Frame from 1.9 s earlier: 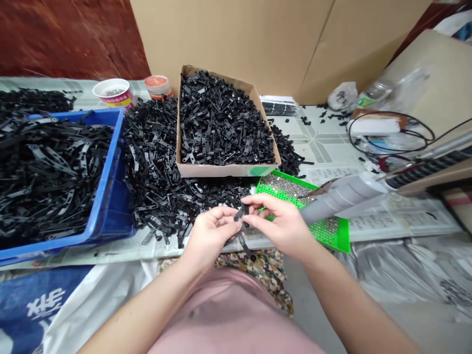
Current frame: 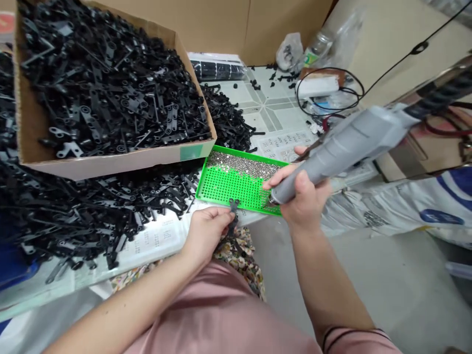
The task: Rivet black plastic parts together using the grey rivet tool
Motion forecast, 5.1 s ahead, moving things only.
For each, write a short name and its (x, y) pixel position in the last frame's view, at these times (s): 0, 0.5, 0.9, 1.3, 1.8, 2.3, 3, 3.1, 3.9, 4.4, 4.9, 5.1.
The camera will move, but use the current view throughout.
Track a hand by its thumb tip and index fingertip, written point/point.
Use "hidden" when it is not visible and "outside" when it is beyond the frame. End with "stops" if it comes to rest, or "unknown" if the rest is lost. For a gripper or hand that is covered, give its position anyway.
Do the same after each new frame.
grey rivet tool: (343, 148) (353, 165) (359, 178) (358, 188) (345, 186) (315, 177) (310, 167) (331, 177) (349, 174) (335, 180) (321, 179) (316, 182)
black plastic linkage assembly: (232, 221) (243, 220) (242, 219) (242, 219) (242, 219) (242, 219) (241, 219) (242, 216) stops
left hand: (236, 213)/(235, 220) (246, 210)/(244, 216) (245, 211)/(244, 216) (245, 210)/(243, 217) (244, 209)/(242, 220) (243, 211)/(238, 222) (243, 210)/(238, 222) (243, 208)/(240, 219) (247, 204)/(245, 218) stops
right hand: (301, 170)/(301, 149) (318, 176)/(296, 167) (325, 185)/(304, 171) (312, 187)/(316, 178) (360, 181)/(318, 166) (314, 175)/(289, 165) (281, 185)/(259, 180) (318, 183)/(289, 164) (298, 176)/(305, 169) (334, 173)/(309, 163) (310, 177)/(295, 166) (304, 181)/(293, 168)

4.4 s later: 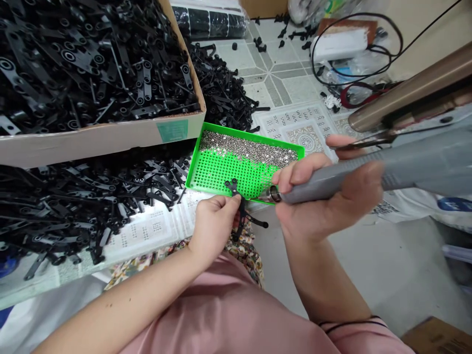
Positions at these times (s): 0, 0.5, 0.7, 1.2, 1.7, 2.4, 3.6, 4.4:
grey rivet tool: (387, 167) (366, 166) (361, 170) (351, 183) (350, 185) (345, 185) (416, 174) (396, 130)
right hand: (380, 156)/(335, 141) (339, 161)/(313, 146) (328, 169)/(310, 149) (327, 186)/(314, 153) (329, 186)/(314, 154) (323, 189)/(309, 154) (366, 167)/(344, 140) (317, 147)/(308, 146)

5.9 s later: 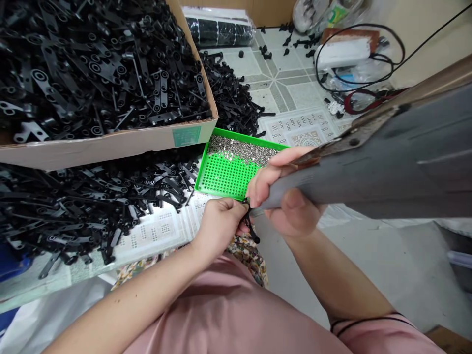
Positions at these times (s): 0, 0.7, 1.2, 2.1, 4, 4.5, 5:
grey rivet tool: (376, 167) (389, 125) (388, 130) (372, 169) (294, 165) stops
black plastic linkage assembly: (246, 213) (248, 201) (245, 199) (246, 198) hidden hidden hidden
black plastic linkage assembly: hidden hidden hidden hidden hidden outside (59, 263)
left hand: (248, 204)/(248, 219) (252, 210)/(247, 213) (251, 207)/(246, 212) (250, 205)/(249, 214) outside outside (67, 255)/(63, 253)
right hand: (294, 193)/(272, 174) (321, 144)/(316, 135) (299, 168)/(297, 136) (329, 171)/(309, 156) (39, 288)/(36, 269) (58, 235)/(17, 218) (52, 250)/(71, 241)

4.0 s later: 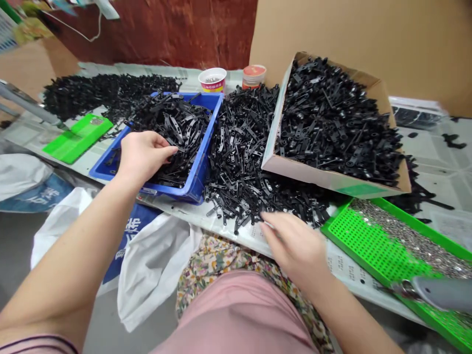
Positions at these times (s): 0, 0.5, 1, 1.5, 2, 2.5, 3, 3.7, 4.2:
black plastic linkage assembly: hidden (214, 204) (259, 215) (267, 218) (276, 234) (285, 230) (291, 229) (302, 220) (309, 222)
left hand: (178, 149)/(171, 150) (217, 205)/(214, 199) (264, 214)/(261, 211) (272, 222)/(271, 223) (278, 230)/(275, 231) (294, 231)/(287, 241) (295, 232)/(297, 235) (310, 215)/(305, 212) (316, 220)/(312, 218)
right hand: (259, 222)/(255, 211) (245, 197)/(239, 179) (264, 207)/(266, 208) (273, 217)/(275, 224) (310, 226)/(307, 221) (302, 224)/(293, 224) (306, 226)/(297, 218) (339, 149)/(342, 139) (322, 221)/(308, 210)

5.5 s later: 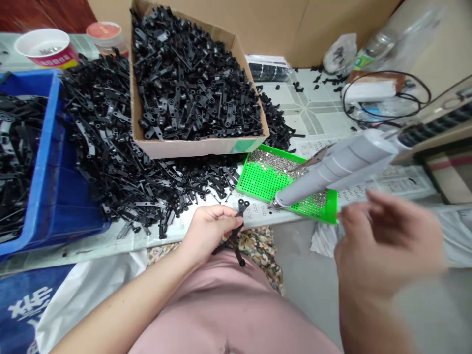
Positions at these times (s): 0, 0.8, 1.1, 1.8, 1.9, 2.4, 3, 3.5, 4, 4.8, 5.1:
grey rivet tool: (339, 167) (431, 163) (424, 166) (436, 181) (422, 173) (409, 172) (446, 169) (426, 163) (426, 173) (406, 174) (412, 164)
black plastic linkage assembly: (237, 230) (281, 213) (281, 213) (283, 213) (282, 214) (282, 214) (282, 208) stops
left hand: (245, 219)/(240, 224) (287, 207)/(285, 212) (285, 207)/(285, 212) (286, 206)/(284, 215) (287, 206)/(283, 214) (284, 206)/(283, 216) (288, 201)/(282, 212) (287, 199)/(282, 211) stops
right hand: (281, 245)/(272, 216) (390, 174)/(348, 157) (388, 177)/(345, 156) (423, 174)/(383, 164) (410, 172)/(365, 160) (384, 173)/(355, 162) (402, 169)/(381, 154) (361, 169)/(351, 167) (407, 166)/(381, 159) (371, 173)/(350, 165) unknown

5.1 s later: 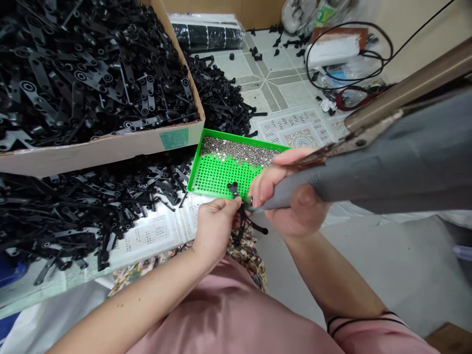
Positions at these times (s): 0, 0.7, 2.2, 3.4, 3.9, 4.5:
grey rivet tool: (369, 147) (384, 116) (358, 147) (372, 157) (398, 135) (409, 153)
left hand: (243, 197)/(241, 214) (243, 207)/(246, 218) (242, 204)/(243, 218) (242, 202)/(242, 217) (249, 211)/(243, 214) (248, 209)/(241, 214)

